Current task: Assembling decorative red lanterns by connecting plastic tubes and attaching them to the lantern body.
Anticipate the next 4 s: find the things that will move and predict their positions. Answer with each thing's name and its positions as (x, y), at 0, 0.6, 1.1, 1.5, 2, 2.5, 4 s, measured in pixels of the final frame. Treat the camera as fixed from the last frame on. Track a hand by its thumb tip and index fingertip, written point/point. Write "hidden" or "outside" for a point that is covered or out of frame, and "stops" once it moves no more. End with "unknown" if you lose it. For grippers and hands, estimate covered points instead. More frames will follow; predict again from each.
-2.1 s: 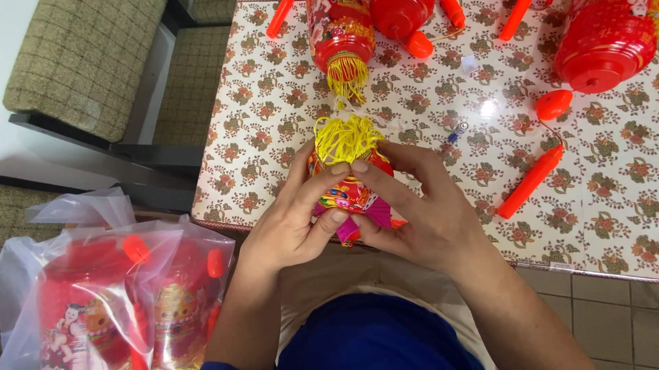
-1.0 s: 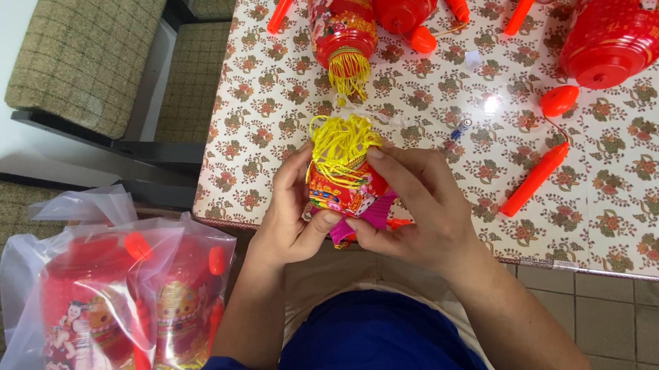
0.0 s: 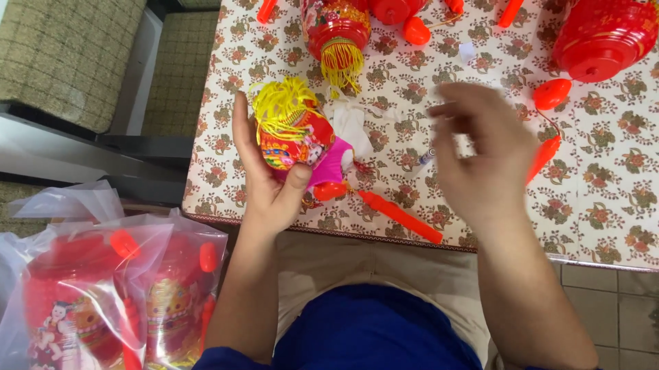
small red lantern with pink top and yellow tassel: (295, 137) (262, 131) (284, 133) (295, 142) (296, 136) (323, 143) (305, 135)
white tissue: (352, 125) (342, 126) (298, 109) (305, 107) (321, 96) (326, 87) (355, 133)
orange-red plastic lantern handle: (402, 217) (402, 217) (402, 217) (402, 217) (402, 217) (402, 217) (314, 255)
left hand: (301, 170)/(240, 103) (251, 142)/(205, 100) (314, 147)/(239, 98) (318, 171)/(255, 102) (325, 162)/(252, 94) (341, 182)/(281, 92) (289, 148)/(273, 91)
right hand: (449, 117)/(440, 94) (355, 142)/(355, 136) (315, 137)/(307, 91) (318, 113)/(295, 95) (316, 140)/(310, 101) (310, 167)/(312, 128) (331, 117)/(326, 86)

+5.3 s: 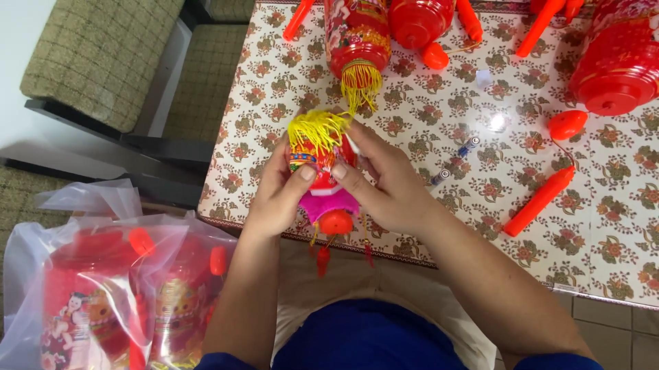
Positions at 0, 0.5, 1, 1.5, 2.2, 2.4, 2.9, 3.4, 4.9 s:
small red lantern with pink top and yellow tassel: (323, 162) (320, 161) (314, 155) (318, 149) (311, 156) (311, 159) (323, 151) (321, 156) (321, 167)
white tissue: (352, 144) (359, 156) (355, 142) (358, 142) (348, 160) (351, 163) hidden hidden hidden
left hand: (312, 165)/(317, 128) (308, 174)/(308, 127) (273, 162)/(300, 127) (333, 171)/(280, 108) (304, 176)/(273, 105) (310, 187)/(268, 110) (306, 170)/(280, 109) (325, 183)/(298, 117) (321, 199)/(303, 130)
right hand: (335, 171)/(330, 115) (324, 194)/(330, 128) (349, 146)/(343, 109) (346, 151)/(346, 104) (345, 164)/(329, 136) (354, 167)/(337, 123) (336, 165)/(340, 128) (339, 173)/(344, 112) (329, 188)/(325, 132)

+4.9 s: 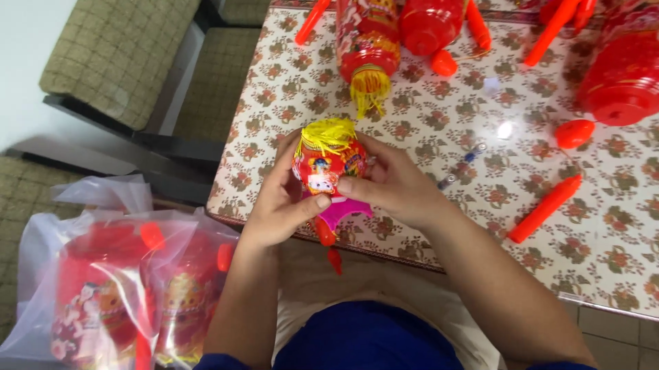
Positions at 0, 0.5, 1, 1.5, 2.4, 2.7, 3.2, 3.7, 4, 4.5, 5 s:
small red lantern with pink top and yellow tassel: (331, 168) (306, 145) (299, 138) (294, 136) (304, 157) (304, 154) (321, 177) (316, 165) (322, 163) (319, 160) (343, 159)
white tissue: hidden (337, 112) (321, 137) (338, 161) (354, 149) (343, 178) (351, 161) (360, 142) (354, 151) (365, 148) (383, 148)
orange-red plastic lantern handle: (335, 260) (323, 271) (322, 263) (320, 264) (315, 260) (315, 263) (321, 258) (331, 263) (336, 257) (334, 264) (327, 281)
left hand: (330, 199)/(314, 131) (330, 173)/(298, 119) (326, 171)/(286, 116) (311, 168)/(267, 117) (309, 186)/(287, 126) (305, 184)/(285, 126) (317, 208)/(311, 135) (307, 190)/(307, 135) (324, 184)/(305, 114) (342, 183)/(292, 112) (345, 206)/(311, 122)
right hand: (338, 188)/(335, 133) (331, 188)/(325, 136) (326, 204)/(311, 166) (350, 173)/(333, 152) (366, 157)/(360, 133) (349, 175)/(334, 166) (356, 169)/(349, 173) (366, 159)/(359, 135) (359, 160)/(357, 133) (356, 164)/(351, 137) (347, 168)/(338, 133)

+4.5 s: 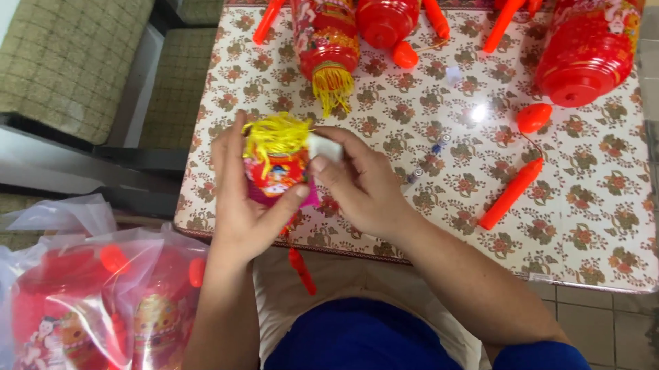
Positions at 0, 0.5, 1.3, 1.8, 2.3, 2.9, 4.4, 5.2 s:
small red lantern with pink top and yellow tassel: (277, 164) (299, 163) (292, 169) (284, 169) (286, 170) (231, 137) (198, 80) (215, 117)
white tissue: (324, 148) (340, 146) (331, 134) (328, 150) (334, 144) (479, 65) (323, 146) (317, 174)
orange-red plastic lantern handle: (302, 270) (294, 289) (303, 267) (291, 269) (305, 274) (290, 262) (280, 192) hidden
left hand: (303, 186)/(242, 116) (309, 209)/(265, 125) (283, 195)/(250, 121) (266, 186)/(257, 125) (261, 194)/(244, 122) (197, 159)/(184, 109) (175, 99)/(158, 87) (209, 117)/(173, 111)
right hand: (315, 166)/(309, 137) (303, 171)/(295, 134) (323, 160)/(307, 154) (316, 133)/(305, 158) (325, 130)/(315, 177) (505, 61)/(486, 45) (357, 172)/(344, 174) (327, 196)/(318, 180)

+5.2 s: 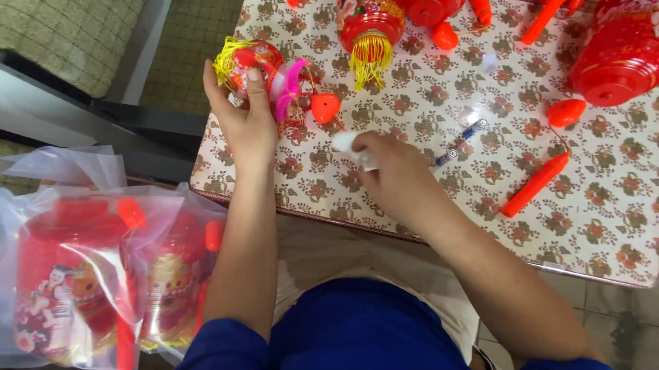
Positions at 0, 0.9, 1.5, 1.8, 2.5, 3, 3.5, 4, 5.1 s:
small red lantern with pink top and yellow tassel: (257, 74) (284, 74) (284, 74) (284, 74) (284, 74) (284, 74) (301, 100) (272, 97) (267, 22)
white tissue: (352, 147) (397, 154) (399, 136) (410, 131) (484, 64) (492, 67) stops
tall red lantern with yellow tassel: (371, 14) (371, 14) (371, 14) (371, 14) (371, 14) (371, 14) (371, 14) (371, 14) outside
orange-red plastic lantern handle: hidden (375, 147) (367, 135) (373, 135) (388, 124) (384, 145) (374, 130) (366, 129) (300, 59)
left hand: (250, 73)/(207, 64) (375, 154)/(381, 135) (360, 139)/(358, 121) (367, 145)/(366, 127) (376, 144)/(367, 126) (251, 75)/(235, 27) (285, 80)/(290, 57) (279, 128)/(261, 65) (298, 63)/(294, 15)
right hand: (360, 170)/(352, 153) (388, 158)/(385, 138) (397, 143)/(391, 127) (415, 133)/(405, 116) (477, 79)/(473, 64) (394, 157)/(373, 132) (384, 156)/(362, 130) (366, 144)/(373, 137) (321, 16)/outside

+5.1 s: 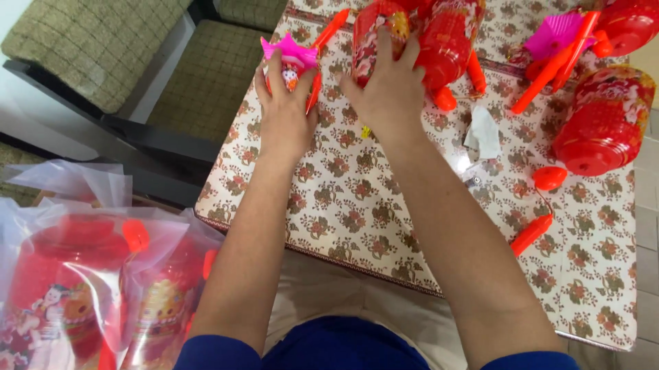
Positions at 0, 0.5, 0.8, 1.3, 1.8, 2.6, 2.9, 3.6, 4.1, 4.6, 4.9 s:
tall red lantern with yellow tassel: (379, 43) (402, 82) (461, 167) (432, 102) (292, 75) (263, 169) (283, 151) stops
orange-red plastic lantern handle: (331, 31) (330, 39) (357, 86) hidden hidden (452, 245) (461, 246) (460, 252) (467, 244) (465, 241) (462, 239)
left hand: (313, 108)/(315, 68) (339, 107)/(329, 62) (409, 211)/(425, 122) (433, 181)/(395, 87) (279, 137)/(338, 83) (271, 200)/(269, 189) (273, 203)/(257, 193) (421, 248)/(418, 230) (425, 245)/(419, 226) (422, 241)/(419, 225) (420, 239)/(418, 224)
right hand: (339, 71)/(383, 27) (385, 128)/(428, 64) (472, 199)/(494, 96) (472, 205)/(465, 137) (347, 201)/(363, 157) (451, 257)/(433, 229) (455, 255)/(434, 227) (454, 250)/(445, 272) (445, 259)/(447, 234) (452, 247)/(449, 237) (453, 245)/(446, 236)

